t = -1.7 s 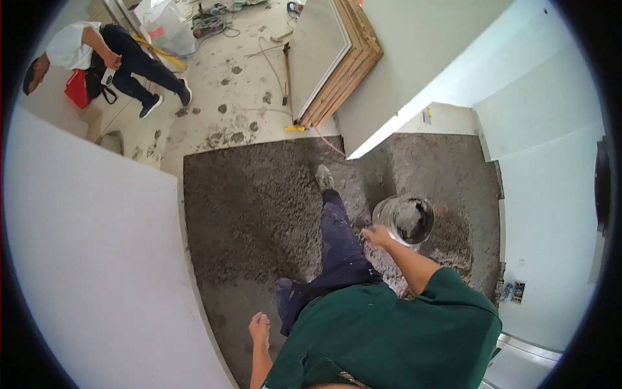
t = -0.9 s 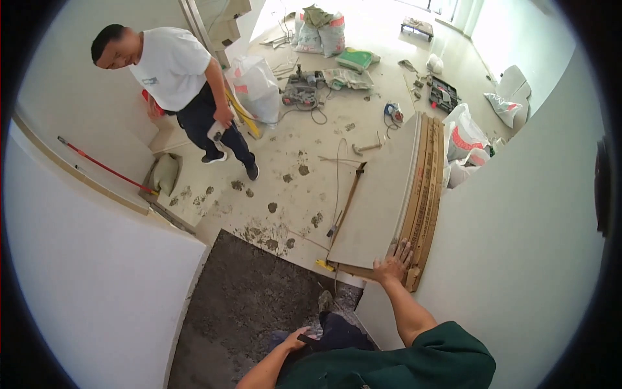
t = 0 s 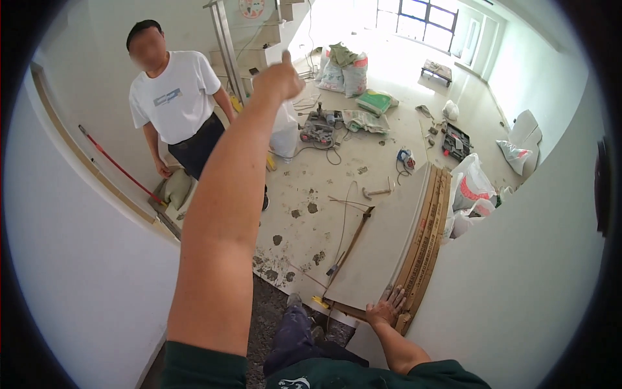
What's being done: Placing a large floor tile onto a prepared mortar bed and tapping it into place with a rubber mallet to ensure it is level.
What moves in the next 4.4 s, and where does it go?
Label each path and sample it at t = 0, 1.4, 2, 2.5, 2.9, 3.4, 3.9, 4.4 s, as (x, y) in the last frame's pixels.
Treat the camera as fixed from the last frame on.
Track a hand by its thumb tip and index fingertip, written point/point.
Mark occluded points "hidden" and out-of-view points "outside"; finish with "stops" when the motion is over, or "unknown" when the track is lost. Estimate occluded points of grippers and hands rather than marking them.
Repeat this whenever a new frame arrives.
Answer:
large beige floor tile: (379, 248) (384, 252) (382, 254) (379, 251) (375, 252) (376, 233) (372, 229) (374, 226)
left hand: (301, 84)/(284, 54) (365, 310)/(368, 316) (364, 309)/(367, 316) (360, 308)/(365, 312) (358, 304)/(362, 308) (338, 289)/(338, 301) (325, 69)/(312, 52) (377, 93)/(373, 98)
right hand: (370, 305)/(394, 285) (371, 321)/(389, 293) (371, 317)/(387, 294) (363, 315)/(380, 290) (377, 271)/(396, 261) (369, 267)/(377, 262) (356, 278)/(361, 276) (350, 283)/(357, 284)

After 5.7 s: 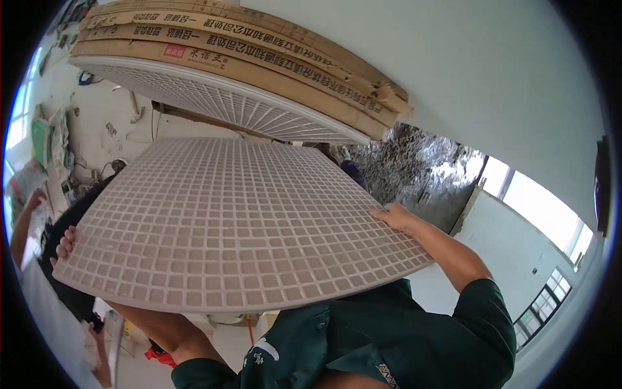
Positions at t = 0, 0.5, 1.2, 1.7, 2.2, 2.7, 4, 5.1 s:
large beige floor tile: (243, 199) (366, 282) (425, 278) (440, 260) (432, 244) (428, 234) (419, 226) (420, 217)
left hand: (57, 253)/(64, 254) outside (412, 354)/(417, 346) (461, 309)/(462, 302) (463, 277)/(462, 272) (464, 266)/(462, 263) (453, 285)/(442, 279) (452, 276)/(444, 269)
right hand: (370, 209)/(381, 221) (442, 169)/(442, 165) (462, 151)/(463, 139) (436, 182)/(437, 161) (420, 179)/(410, 155) (410, 174)/(402, 149) (367, 163)/(373, 165) (404, 164)/(393, 167)

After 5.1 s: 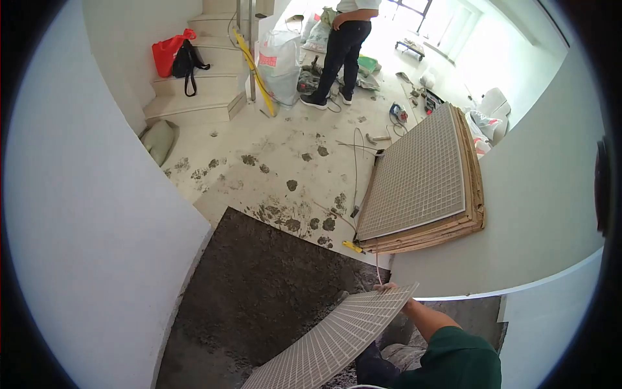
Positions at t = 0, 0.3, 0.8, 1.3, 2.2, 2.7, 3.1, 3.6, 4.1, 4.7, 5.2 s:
large beige floor tile: (326, 345) (332, 341) (331, 343) (330, 343) (334, 345) (329, 344) (327, 340) (300, 312) (245, 268) (245, 258) (265, 266)
left hand: outside outside outside outside outside outside outside (146, 384)/(151, 386) (130, 376)/(131, 379) (114, 359)/(115, 359) (138, 322)/(144, 318)
right hand: (393, 290)/(385, 287) (388, 289)/(380, 288) (397, 292)/(387, 288) (396, 294)/(387, 289) (394, 296)/(388, 292) (385, 291)/(377, 289) (373, 286)/(366, 286) (353, 281)/(350, 281) (333, 311)/(322, 313) (347, 292)/(336, 292) (365, 279)/(357, 282)

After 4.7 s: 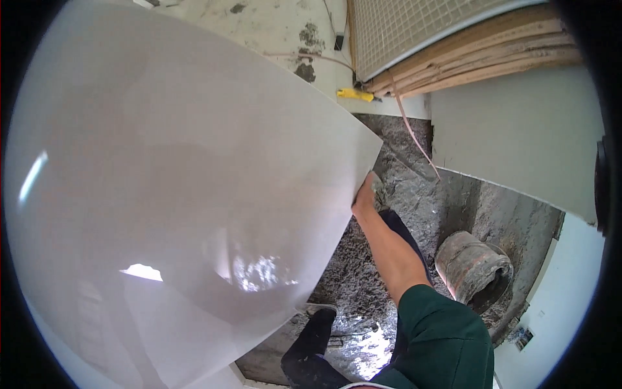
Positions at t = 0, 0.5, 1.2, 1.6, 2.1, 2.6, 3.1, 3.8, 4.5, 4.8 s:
large beige floor tile: (190, 199) (240, 184) (264, 191) stops
left hand: (151, 379)/(153, 377) (157, 323)/(160, 313) (191, 277)/(198, 273) (196, 268)/(201, 268) (198, 268)/(204, 268) (197, 265)/(202, 265) stops
right hand: (374, 172)/(358, 173) (395, 146)/(385, 150) (387, 138)/(390, 142) (372, 132)/(379, 139) (370, 128)/(375, 136) stops

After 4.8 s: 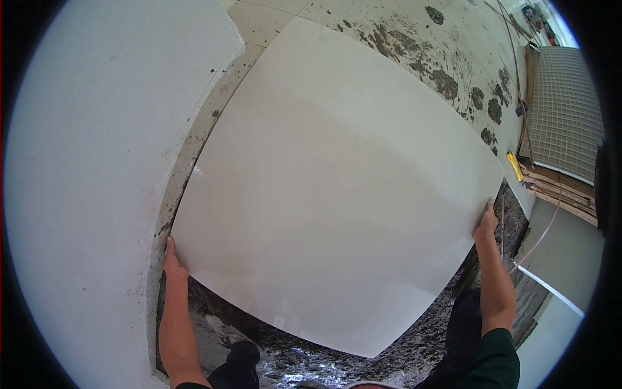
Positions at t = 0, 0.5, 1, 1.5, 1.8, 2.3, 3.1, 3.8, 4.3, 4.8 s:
large beige floor tile: (332, 190) (330, 190) (332, 189) (342, 195) (344, 198) (335, 190) stops
left hand: (170, 236)/(175, 240) (170, 237)/(173, 242) (173, 243)/(173, 247) (167, 244)/(167, 245) (167, 240)/(169, 244) (199, 223)/(180, 214) (260, 168)/(233, 143) (262, 176)/(236, 151) stops
right hand: (489, 198)/(481, 204) (488, 199)/(480, 205) (489, 199)/(481, 211) (476, 201)/(478, 218) (474, 206)/(478, 221) (475, 207)/(481, 206) (273, 130)/(280, 92) (262, 126)/(270, 83) (264, 120)/(273, 78) (268, 124)/(275, 81)

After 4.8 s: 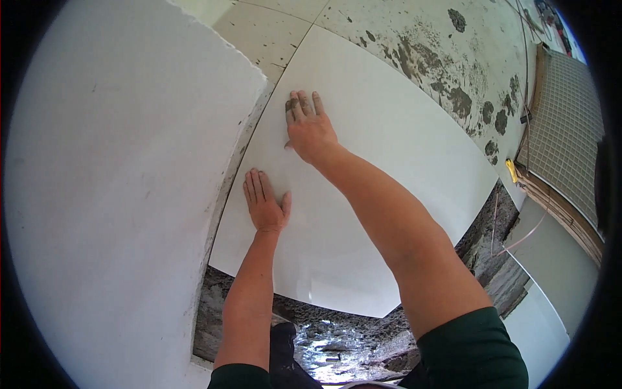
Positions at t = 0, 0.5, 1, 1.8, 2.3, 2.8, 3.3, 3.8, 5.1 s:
right hand: (288, 145)/(289, 100) (272, 104)/(295, 50) (271, 134)/(287, 81) (232, 188)/(244, 132) (241, 150)/(270, 94) (271, 171)/(284, 122) (404, 214)/(414, 166) (431, 193)/(432, 161) (460, 195)/(473, 167)

